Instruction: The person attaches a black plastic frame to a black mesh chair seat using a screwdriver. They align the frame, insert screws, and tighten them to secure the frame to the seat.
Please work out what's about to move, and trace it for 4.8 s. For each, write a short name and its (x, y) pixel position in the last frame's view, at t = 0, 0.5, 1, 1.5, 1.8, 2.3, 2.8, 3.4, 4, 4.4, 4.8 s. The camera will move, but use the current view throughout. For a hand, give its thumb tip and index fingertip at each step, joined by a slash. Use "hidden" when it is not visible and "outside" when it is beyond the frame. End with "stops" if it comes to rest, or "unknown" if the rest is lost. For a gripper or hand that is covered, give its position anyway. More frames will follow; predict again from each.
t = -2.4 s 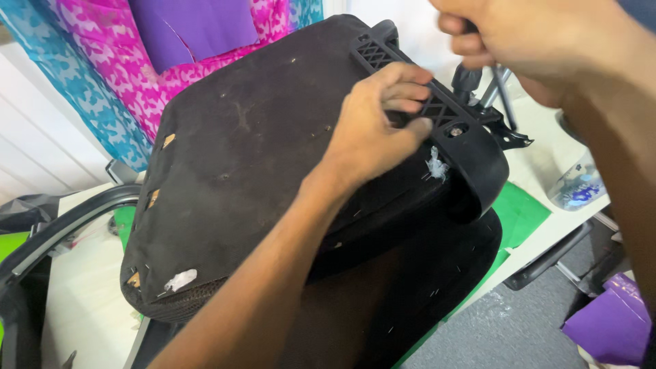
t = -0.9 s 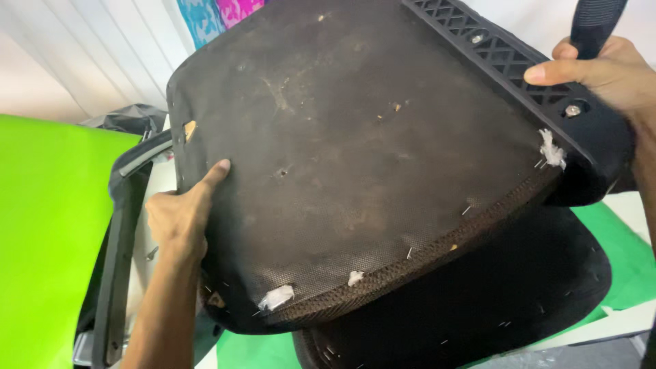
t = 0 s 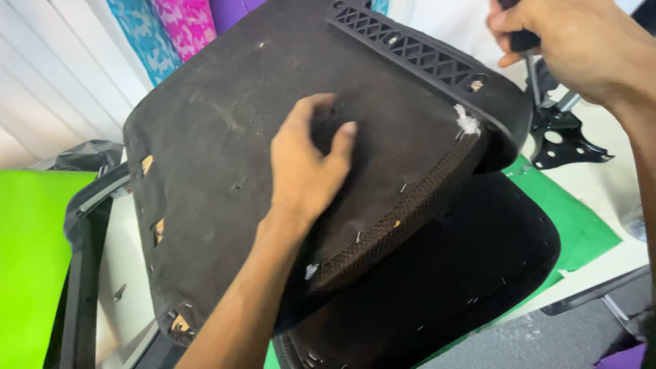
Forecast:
black mesh chair seat with attached armrest: (302, 169) (286, 164) stops
black-handled screwdriver: (525, 39) (402, 46) (476, 37) outside outside outside outside outside (506, 28) (455, 80) (376, 112)
left hand: (347, 128)/(327, 98) (479, 128)/(454, 78) (494, 47)/(489, 46) (513, 41)/(512, 40) (506, 45)/(507, 47) (517, 30)/(516, 48) (517, 11)/(514, 30) (523, 27)/(526, 32) (498, 98)/(504, 109) (473, 143)/(471, 159) (409, 173)/(399, 174)
right hand: (501, 14)/(495, 32) (419, 83)/(404, 52) outside/(455, 2) outside outside outside outside outside (483, 40)/(508, 7) (424, 90)/(427, 87) (343, 124)/(349, 114)

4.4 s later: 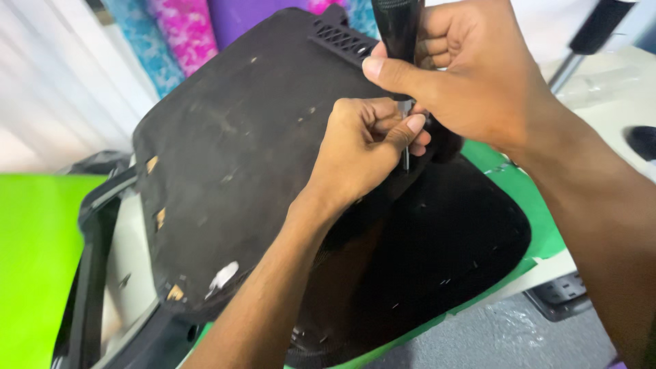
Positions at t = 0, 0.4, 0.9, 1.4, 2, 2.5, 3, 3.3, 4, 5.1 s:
black mesh chair seat with attached armrest: (272, 154) (272, 154) (291, 154) (275, 149) (287, 142) (266, 139) stops
black-handled screwdriver: (401, 62) (335, 86) (231, 120) (159, 206) (165, 183) (118, 194) (91, 214) (97, 238) (100, 259) hidden
black-handled screwdriver: hidden hidden hidden hidden (154, 215) (154, 215) (140, 215) (125, 215) (146, 220) (247, 98)
left hand: (423, 117)/(425, 133) (365, 139)/(363, 145) (153, 192)/(151, 194) (129, 220)/(156, 216) (155, 212)/(177, 200) (142, 226)/(139, 225) (147, 222)/(145, 229) (123, 217)/(142, 221) (144, 238)/(148, 240) (241, 137)/(230, 114)
right hand: (371, 67)/(376, 66) (305, 93)/(313, 87) (183, 136)/(198, 126) (125, 223)/(134, 204) (135, 192)/(144, 175) (97, 205)/(93, 192) (82, 225)/(79, 211) (112, 244)/(94, 227) (106, 246)/(99, 238) (216, 104)/(233, 105)

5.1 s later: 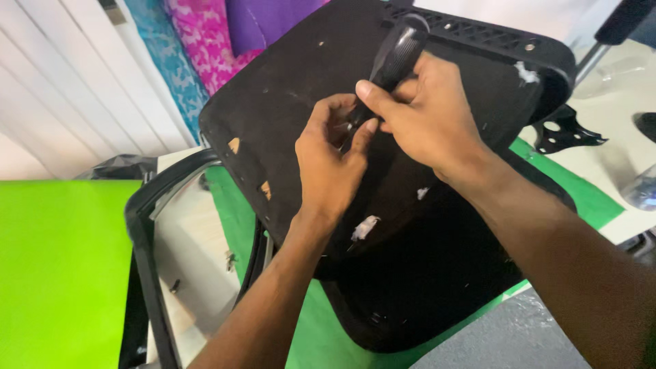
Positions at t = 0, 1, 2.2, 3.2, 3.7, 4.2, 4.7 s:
black-handled screwdriver: (381, 82) outside outside outside outside outside outside
left hand: (372, 122)/(356, 101) (463, 197)/(473, 105) (574, 29)/(579, 18) (594, 7)/outside (589, 12)/(590, 3) (597, 10)/(591, 10) (592, 5)/(592, 10)
right hand: (362, 88)/(372, 89) outside outside outside outside outside outside

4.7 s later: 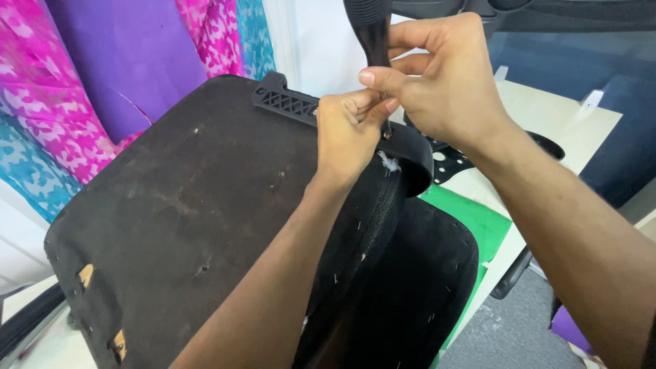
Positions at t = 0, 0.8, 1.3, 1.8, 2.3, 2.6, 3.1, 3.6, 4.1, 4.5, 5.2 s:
black-handled screwdriver: (377, 51) (380, 51) (372, 56) (382, 56) (381, 59) (392, 58) (401, 56) (405, 54) stops
left hand: (396, 96)/(399, 99) (395, 97)/(394, 102) (393, 104)/(392, 112) (399, 107)/(401, 94) (404, 110)/(401, 95) (410, 107)/(410, 101) (417, 69)/(418, 83) (418, 74)/(409, 98) (422, 77)/(416, 79) (424, 79)/(415, 79) (422, 88)/(415, 82)
right hand: (367, 77)/(366, 54) (367, 70)/(366, 47) (362, 74)/(353, 51) (363, 63)/(377, 62) (372, 71)/(379, 67) (380, 62)/(391, 60) (402, 35)/(409, 48) (406, 36)/(409, 50) (401, 47)/(399, 50) (405, 41)/(404, 33) (414, 42)/(417, 36)

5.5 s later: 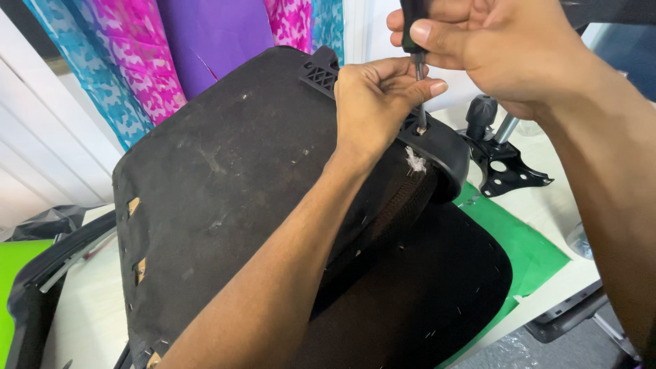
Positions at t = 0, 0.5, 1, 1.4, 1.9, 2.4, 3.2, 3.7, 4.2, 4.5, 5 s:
black-handled screwdriver: (415, 36) (423, 35) (424, 27) (424, 31) (427, 32) (433, 33) (415, 50) (426, 46) (432, 42) (418, 49) (386, 65)
left hand: (437, 86)/(428, 73) (440, 85)/(435, 70) (435, 81)/(426, 87) (436, 81)/(436, 79) (438, 86)/(434, 80) (437, 88)/(434, 95) (421, 104)/(421, 111) (427, 96)/(425, 104) (427, 96)/(433, 91) (424, 94)/(429, 92) (407, 90)/(410, 83)
right hand: (429, 27)/(412, 14) (415, 35)/(426, 39) (406, 37)/(415, 5) (424, 32)/(426, 9) (399, 49)/(412, 17) (420, 38)/(408, 19) (393, 81)/(402, 45) (394, 74)/(400, 40) (409, 72)/(415, 40) (400, 119)/(423, 31) (405, 179)/(387, 197)

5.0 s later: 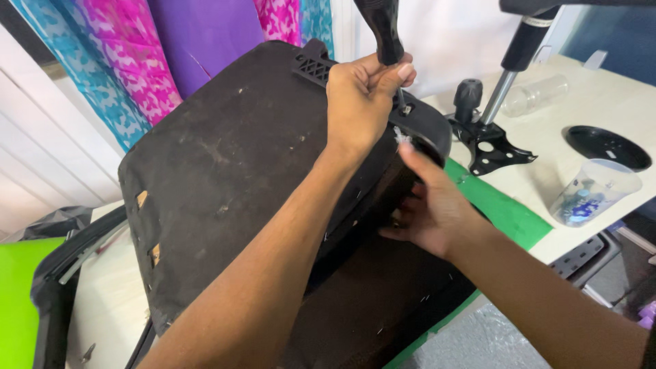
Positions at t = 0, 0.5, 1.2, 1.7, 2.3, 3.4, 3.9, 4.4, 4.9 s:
black mesh chair seat with attached armrest: (261, 184) (273, 179) (280, 181) (262, 180) stops
black-handled screwdriver: (387, 43) (357, 50) (352, 43) (372, 35) (403, 13) (405, 77) (394, 74) stops
chair base with gas lift and mounting plate: (500, 94) (500, 94) (500, 94) (500, 94) (500, 94) (517, 67) (523, 63) (516, 75) (513, 76)
left hand: (408, 66)/(411, 59) (387, 64)/(391, 59) (376, 52)/(383, 52) (388, 33)/(391, 35) (424, 4)/(427, 7) (426, 87)/(426, 90) (416, 86)/(415, 86) stops
right hand: (409, 151)/(392, 174) (384, 166)/(403, 159) (432, 163)/(403, 155) (457, 127)/(439, 132) (446, 130)/(440, 134) (451, 119)/(442, 132) (444, 109)/(428, 129) (434, 130)/(431, 129) (437, 137)/(435, 135)

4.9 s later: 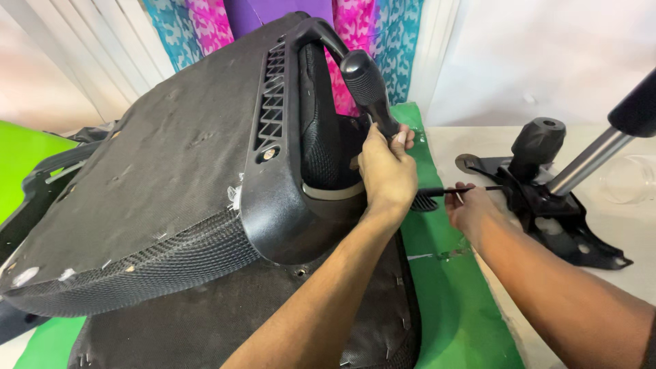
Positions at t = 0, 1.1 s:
black-handled screwdriver: (379, 108) (336, 45)
chair base with gas lift and mounting plate: (590, 160) (551, 179)
left hand: (402, 133)/(402, 130) (356, 80)/(361, 66)
right hand: (472, 188)/(470, 185) (387, 165)/(397, 173)

